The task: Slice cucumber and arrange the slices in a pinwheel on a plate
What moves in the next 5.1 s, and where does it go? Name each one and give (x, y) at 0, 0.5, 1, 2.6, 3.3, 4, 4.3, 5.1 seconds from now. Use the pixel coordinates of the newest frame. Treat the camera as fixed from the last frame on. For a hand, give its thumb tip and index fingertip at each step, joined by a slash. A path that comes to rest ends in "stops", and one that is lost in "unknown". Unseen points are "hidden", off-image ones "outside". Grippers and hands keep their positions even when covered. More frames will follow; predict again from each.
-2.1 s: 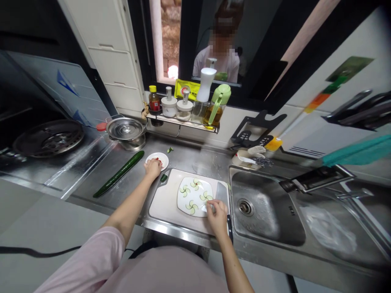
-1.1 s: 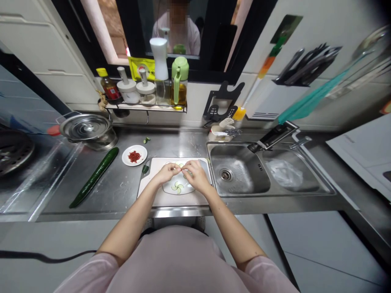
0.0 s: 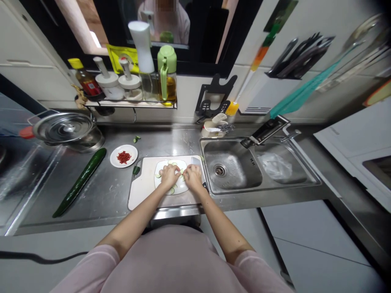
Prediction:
left hand: (180, 172)/(179, 171) (182, 172)/(181, 172) (182, 172)/(181, 172) (146, 166)/(146, 164) (121, 162)/(123, 161) (126, 161)/(126, 162) (127, 159)/(128, 161) (162, 167)/(163, 169)
right hand: (184, 173)/(184, 174) (184, 174)/(183, 174) (185, 174)/(184, 174) (191, 175)/(190, 176) (187, 181)/(185, 181) (186, 180)/(184, 180) (185, 180)/(184, 181) (169, 172)/(165, 169)

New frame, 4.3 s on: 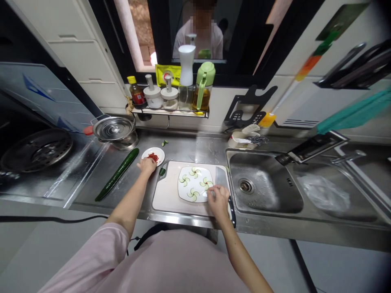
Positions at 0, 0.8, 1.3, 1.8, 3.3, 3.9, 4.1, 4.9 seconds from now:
small red chili piece: hidden (189, 175) (194, 184) (196, 190) (192, 195) stops
left hand: (155, 161)/(155, 163) (189, 174)/(188, 175) (196, 182)/(195, 183) (195, 187)/(194, 189) (192, 192)/(190, 193) (192, 192)/(190, 193) (192, 191)/(191, 192) (181, 179)/(180, 178)
right hand: (210, 191)/(208, 191) (196, 179)/(192, 176) (197, 183)/(193, 183) (199, 190)/(197, 190) (194, 194)/(194, 194) (195, 193)/(195, 193) (196, 193)/(196, 194) (204, 190)/(203, 190)

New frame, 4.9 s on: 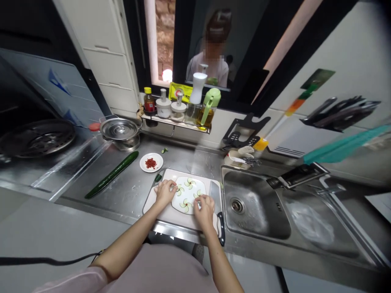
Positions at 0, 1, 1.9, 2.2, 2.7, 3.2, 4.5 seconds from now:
small red chili piece: hidden hidden hidden (151, 159) (182, 191) (184, 202) (178, 187)
left hand: (176, 186)/(175, 186) (154, 166)/(155, 167) (154, 167)/(154, 167) (151, 158)/(150, 159) (181, 192)/(180, 189) (185, 202)/(183, 201) (176, 186)/(177, 184)
right hand: (197, 201)/(195, 201) (200, 199)/(199, 200) (201, 201)/(200, 203) (200, 201)/(199, 203) (188, 197)/(186, 196) (186, 202)/(184, 205) (180, 188)/(180, 190)

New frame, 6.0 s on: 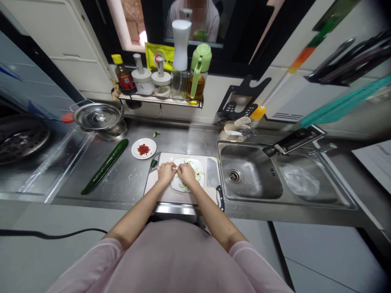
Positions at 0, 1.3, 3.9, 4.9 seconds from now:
right hand: (179, 168)/(179, 170) (178, 167)/(178, 169) (206, 188)/(206, 182) (205, 187)/(210, 183)

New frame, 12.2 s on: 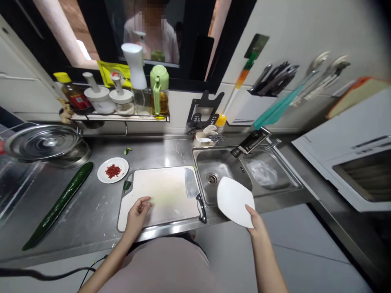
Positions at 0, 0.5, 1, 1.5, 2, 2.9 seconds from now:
empty white square plate: (236, 202) (183, 160) (170, 154) (167, 154) stops
left hand: (151, 202)/(150, 198) (147, 201)/(146, 199) (143, 200)/(143, 198) (137, 199)/(137, 198) (132, 197)/(133, 195) (125, 186)/(124, 182)
right hand: (243, 205)/(240, 201) (192, 158)/(193, 157) (178, 151)/(179, 149) (175, 151)/(176, 149) (176, 153)/(178, 153) (181, 158)/(184, 159)

